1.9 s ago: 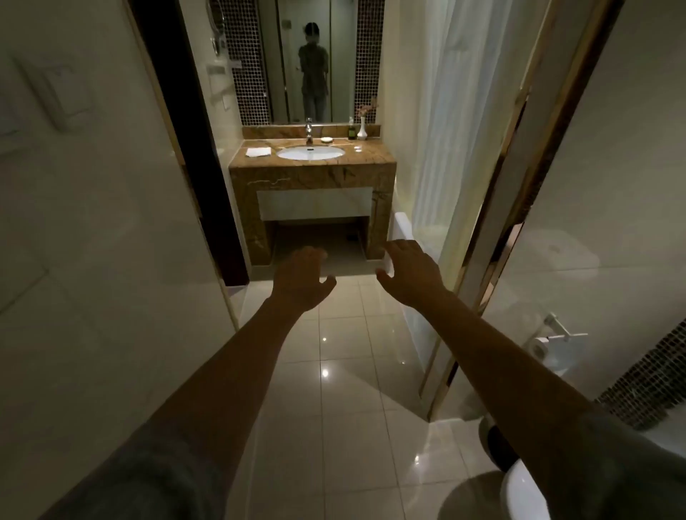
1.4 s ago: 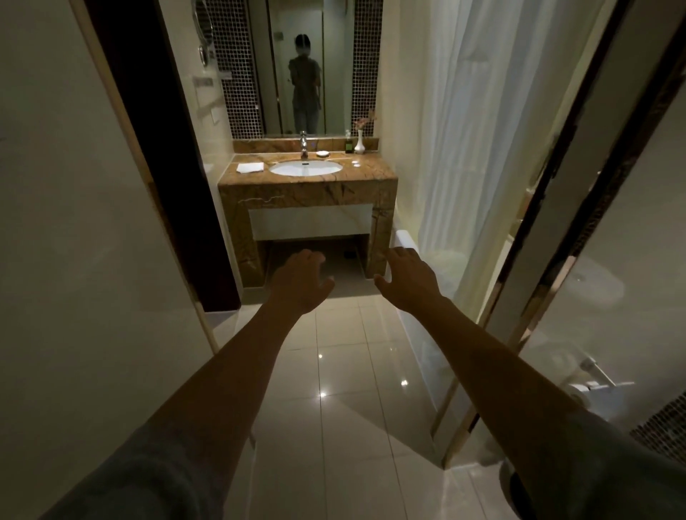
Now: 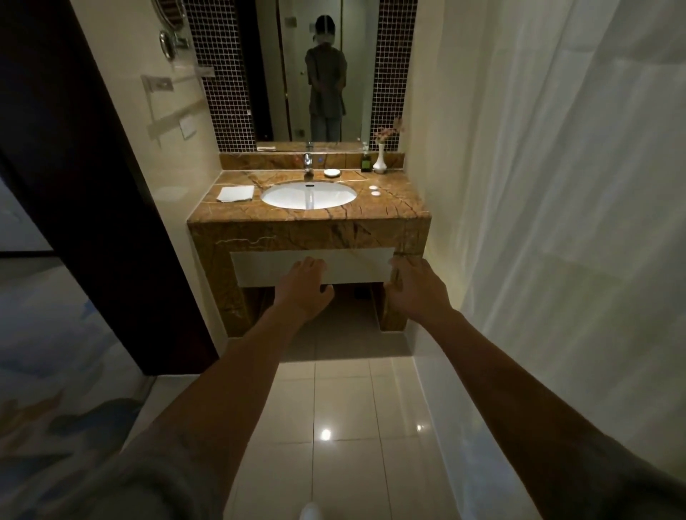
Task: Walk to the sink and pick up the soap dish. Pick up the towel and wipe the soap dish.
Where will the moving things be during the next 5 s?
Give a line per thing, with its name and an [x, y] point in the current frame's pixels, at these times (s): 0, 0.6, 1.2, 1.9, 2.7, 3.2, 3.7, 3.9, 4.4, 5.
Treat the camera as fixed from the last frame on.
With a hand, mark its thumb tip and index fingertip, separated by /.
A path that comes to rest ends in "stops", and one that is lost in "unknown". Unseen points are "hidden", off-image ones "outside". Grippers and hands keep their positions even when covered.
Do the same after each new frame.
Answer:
white soap dish: [332, 173] [332, 173] [332, 173] [332, 173] [332, 173] [332, 173] [332, 173] [332, 172] [332, 176] [325, 185]
left hand: [331, 283]/[324, 262] [322, 210]/[318, 199] [330, 181]/[326, 173] [317, 163]/[316, 159] [317, 158]/[316, 156] [325, 165]/[324, 164] [326, 169]/[326, 171] [324, 170]/[321, 174] [324, 174]/[322, 179] [318, 186]/[316, 186]
right hand: [385, 284]/[390, 266] [355, 215]/[360, 203] [360, 185]/[362, 176] [344, 166]/[348, 162] [341, 162]/[343, 158] [340, 167]/[343, 164] [340, 170]/[342, 170] [338, 172]/[340, 174] [339, 177]/[340, 176] [331, 187]/[334, 185]

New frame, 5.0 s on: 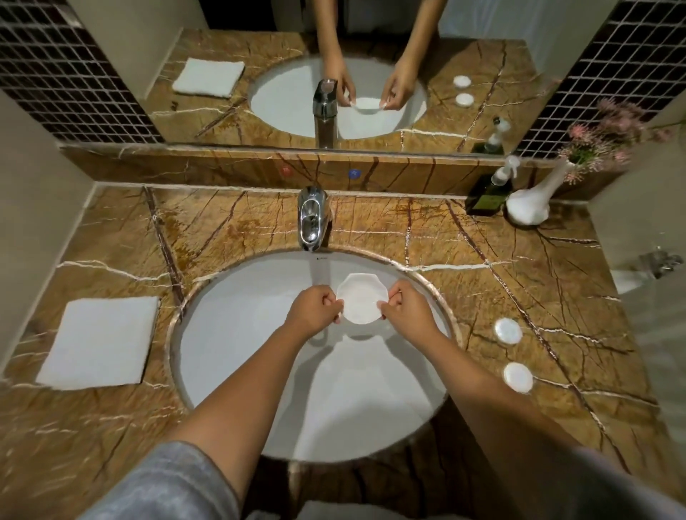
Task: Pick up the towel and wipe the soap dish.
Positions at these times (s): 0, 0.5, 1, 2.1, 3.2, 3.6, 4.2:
white soap dish: [361, 298] [339, 319] [301, 317] [45, 372] [17, 394] [88, 348] [290, 291]
small white towel: [101, 342] [101, 342] [101, 342] [101, 342] [97, 354] [180, 324] [308, 288]
left hand: [340, 303]/[333, 310] [317, 316]/[308, 325] [276, 317]/[277, 327] [8, 400]/[26, 387] outside [52, 366]/[61, 353] [270, 284]/[286, 279]
right hand: [380, 305]/[388, 301] [359, 313]/[370, 313] [325, 326]/[330, 319] [123, 321]/[131, 294] [100, 382]/[62, 359] [167, 309]/[165, 296] [302, 264]/[289, 267]

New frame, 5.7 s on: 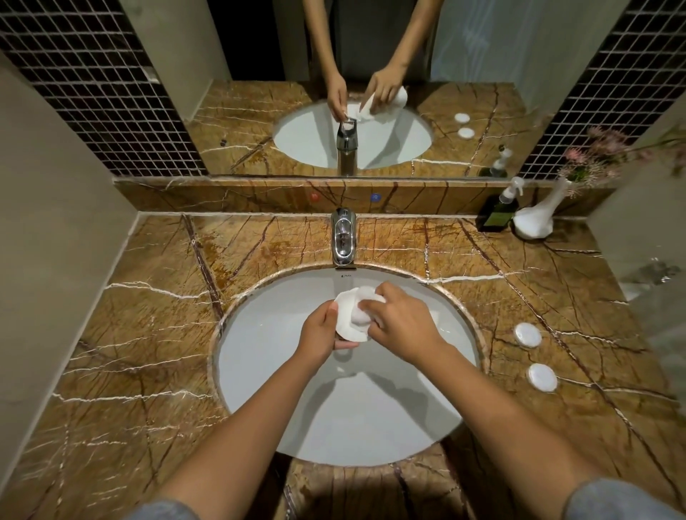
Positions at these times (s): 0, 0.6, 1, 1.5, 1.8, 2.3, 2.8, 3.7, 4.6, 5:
white soap dish: [354, 313] [362, 306] [368, 308] [370, 311] [374, 307] [383, 302] [389, 334] [348, 318] [310, 314] [162, 349]
small white towel: [368, 309] [384, 320] [414, 325] [409, 341] [422, 341] [413, 331] [407, 363] [411, 316] [338, 321] [198, 320]
left hand: [333, 305]/[344, 305] [339, 301]/[351, 300] [355, 306]/[359, 303] [356, 304]/[359, 301] [363, 305]/[370, 294] [384, 317]/[396, 321] [367, 317]/[389, 316] [338, 305]/[335, 295] [303, 325]/[297, 309] [160, 365]/[149, 356]
right hand: [370, 321]/[362, 301] [379, 332]/[374, 312] [423, 306]/[409, 314] [414, 315]/[406, 325] [420, 316]/[410, 318] [378, 300]/[361, 297] [386, 322]/[390, 343] [417, 319]/[408, 305] [329, 328]/[325, 307] [177, 332]/[176, 314]

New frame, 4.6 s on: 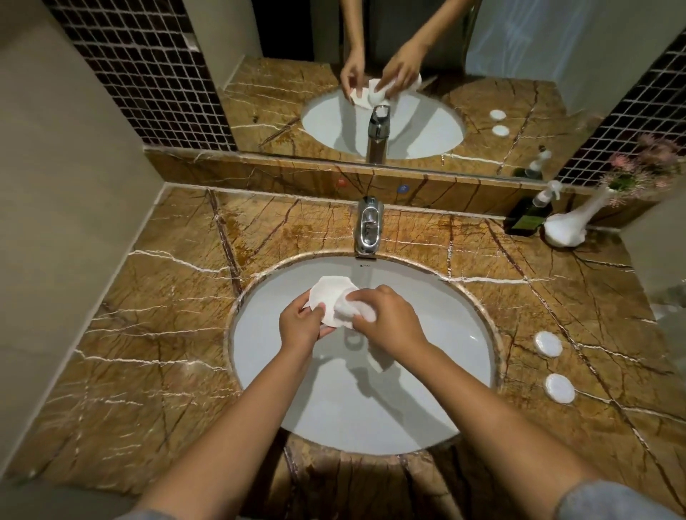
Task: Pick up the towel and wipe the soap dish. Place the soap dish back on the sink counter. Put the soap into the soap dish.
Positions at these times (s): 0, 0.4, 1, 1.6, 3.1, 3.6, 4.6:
white soap dish: [330, 299] [184, 318] [96, 374] [318, 300] [427, 235] stops
small white towel: [357, 310] [221, 293] [162, 344] stops
round white soap: [548, 344] [548, 344] [548, 344] [548, 344] [548, 344] [550, 343] [562, 389]
left hand: [322, 309]/[318, 293] [180, 333]/[170, 324] [91, 394]/[76, 388] [301, 304]/[302, 303] [422, 258]/[419, 253] [525, 320]/[526, 323] [497, 338]/[502, 336]
right hand: [350, 315]/[347, 294] [201, 302]/[201, 285] [129, 329]/[141, 309] [339, 298]/[338, 302] [483, 279]/[485, 268] [543, 347]/[554, 328] [555, 396]/[564, 369]

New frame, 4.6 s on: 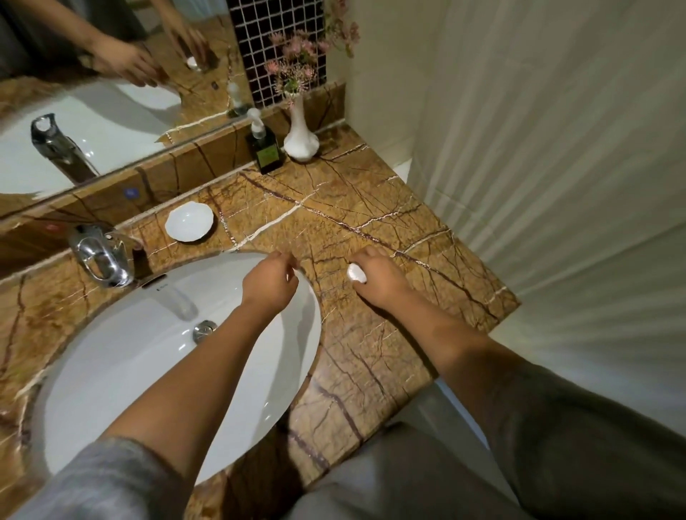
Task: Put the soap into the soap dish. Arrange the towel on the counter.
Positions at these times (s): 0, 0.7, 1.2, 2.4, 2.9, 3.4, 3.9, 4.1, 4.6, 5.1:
round white soap: [357, 272] [297, 245] [188, 213] [185, 221] stops
round white soap: [355, 276] [297, 248] [193, 218] hidden hidden hidden hidden hidden hidden hidden
left hand: [291, 271]/[297, 265] [223, 275]/[231, 261] [170, 296]/[172, 279] [160, 315]/[163, 300] [56, 422]/[65, 400] outside outside outside outside outside
right hand: [355, 281]/[352, 256] [293, 254]/[289, 236] [184, 221]/[179, 206] [229, 220]/[226, 214] [115, 366]/[109, 359] outside outside outside outside outside

